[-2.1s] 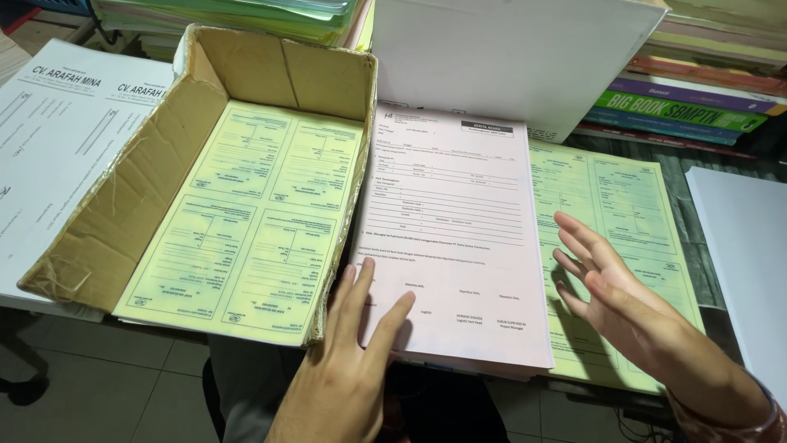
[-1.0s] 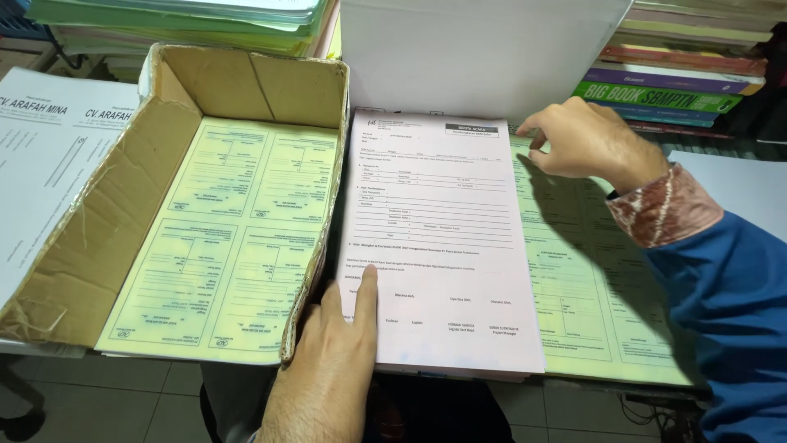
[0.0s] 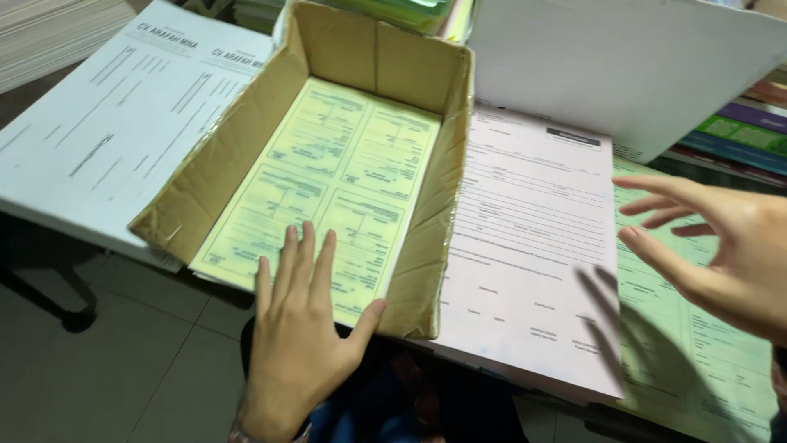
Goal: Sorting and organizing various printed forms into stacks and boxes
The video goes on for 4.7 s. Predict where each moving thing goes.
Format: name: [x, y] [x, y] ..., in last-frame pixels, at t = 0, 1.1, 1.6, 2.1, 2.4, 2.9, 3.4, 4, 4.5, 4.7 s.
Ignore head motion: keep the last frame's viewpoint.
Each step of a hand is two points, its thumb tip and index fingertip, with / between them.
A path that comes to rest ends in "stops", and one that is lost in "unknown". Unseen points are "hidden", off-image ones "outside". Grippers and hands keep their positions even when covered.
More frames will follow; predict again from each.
yellow four-panel form: [332, 191] [412, 262] outside outside outside [778, 302] [766, 292] [739, 289] [757, 299] [750, 297]
left hand: [379, 302]/[336, 230] [303, 431]/[326, 416] [557, 250]/[565, 252] outside [775, 406]/[735, 409] outside/[720, 395] [638, 412]/[693, 375] [642, 411]/[670, 371] outside outside
right hand: [625, 233]/[613, 180] [530, 150]/[533, 136] unknown

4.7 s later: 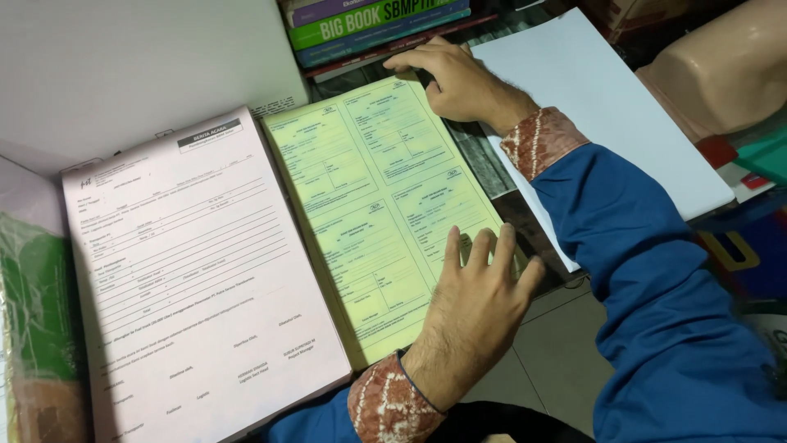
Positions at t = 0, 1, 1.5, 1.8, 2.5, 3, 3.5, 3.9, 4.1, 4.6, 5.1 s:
yellow four-panel form: [387, 199] [357, 211] [230, 324] stops
white four-panel form: outside outside outside [17, 374] outside outside outside outside outside outside outside
left hand: [511, 291]/[529, 260] [488, 300]/[486, 285] outside outside unknown
right hand: [442, 83]/[387, 63] [395, 108]/[386, 103] [411, 126]/[420, 99] unknown

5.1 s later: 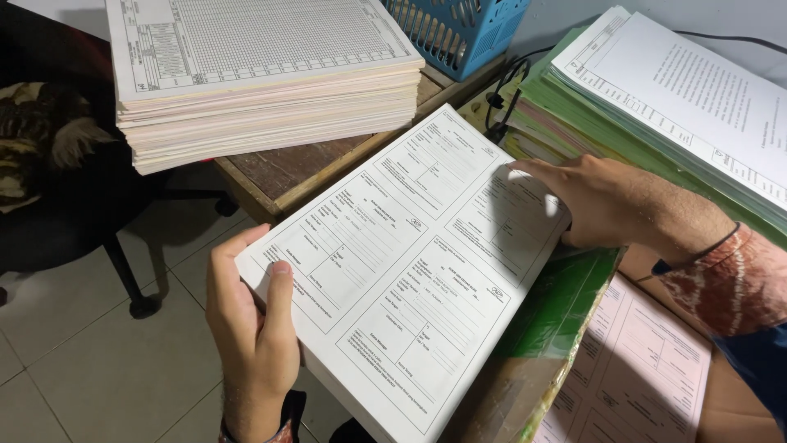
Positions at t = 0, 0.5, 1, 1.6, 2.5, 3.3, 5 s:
pink four-panel form: [627, 369] [627, 369] [598, 416] outside outside outside hidden
left hand: [275, 265]/[263, 233] [437, 437]/[440, 403] outside outside outside outside unknown
right hand: [580, 225]/[510, 167] [553, 231]/[504, 169] [665, 267]/[622, 161] outside/[715, 414] outside outside unknown

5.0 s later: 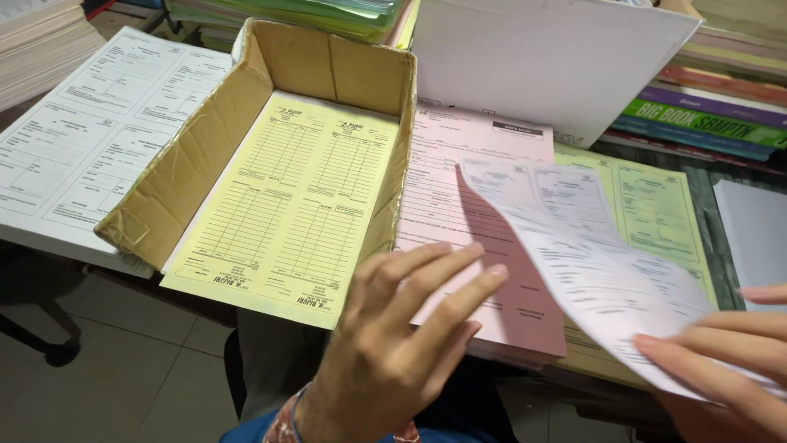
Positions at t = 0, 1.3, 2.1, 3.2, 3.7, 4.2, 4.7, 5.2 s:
pink four-panel form: hidden [481, 196] [478, 197] [475, 204] [475, 207] [472, 213] [480, 209] [480, 209]
yellow receipt sheet with tables: [293, 197] [293, 197] [293, 197] [293, 197] [293, 197] [293, 197] [289, 189] [308, 226]
left hand: [477, 314]/[493, 273] [450, 321]/[466, 299] [426, 315]/[449, 301] [442, 314]/[428, 279] [442, 345]/[412, 245] [492, 339]/[482, 317] [322, 298]/[277, 241] [279, 318]/[267, 300]

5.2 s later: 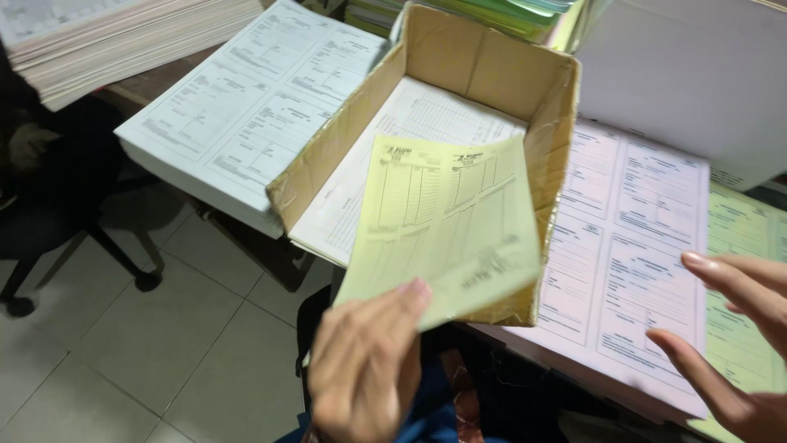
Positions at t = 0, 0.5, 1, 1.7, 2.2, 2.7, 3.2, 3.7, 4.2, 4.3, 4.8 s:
yellow receipt sheet with tables: [440, 221] [782, 326] outside outside outside outside outside outside outside outside outside
left hand: [426, 316]/[422, 295] outside outside outside outside outside/[773, 440] outside/[752, 430] [779, 432]/[777, 421] [773, 434]/[774, 416] [754, 437]/[761, 412] outside
right hand: [656, 345]/[701, 257] outside outside outside outside outside outside outside outside outside outside

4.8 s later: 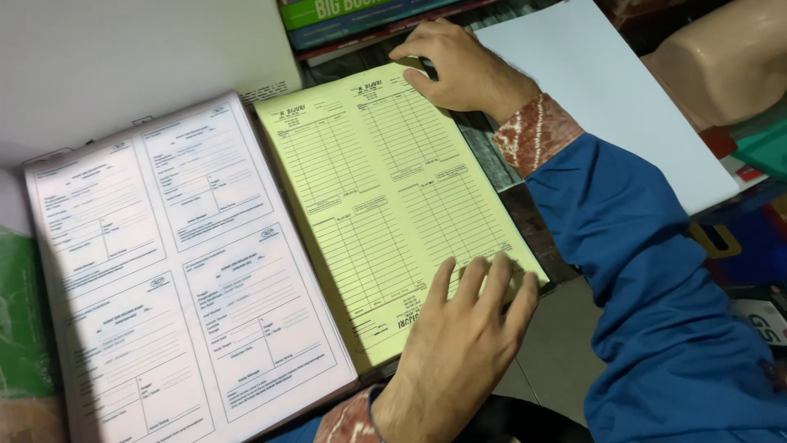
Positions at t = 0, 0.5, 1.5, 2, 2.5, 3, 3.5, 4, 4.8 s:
yellow receipt sheet with tables: [387, 197] [387, 194] [351, 185] [351, 185] [351, 185] [351, 185] hidden hidden hidden
white form with large table: outside outside outside outside outside [44, 351] outside outside outside
left hand: [509, 314]/[527, 270] [532, 286]/[538, 277] unknown
right hand: [402, 72]/[391, 52] [400, 76]/[390, 56] [367, 154]/[366, 113] unknown

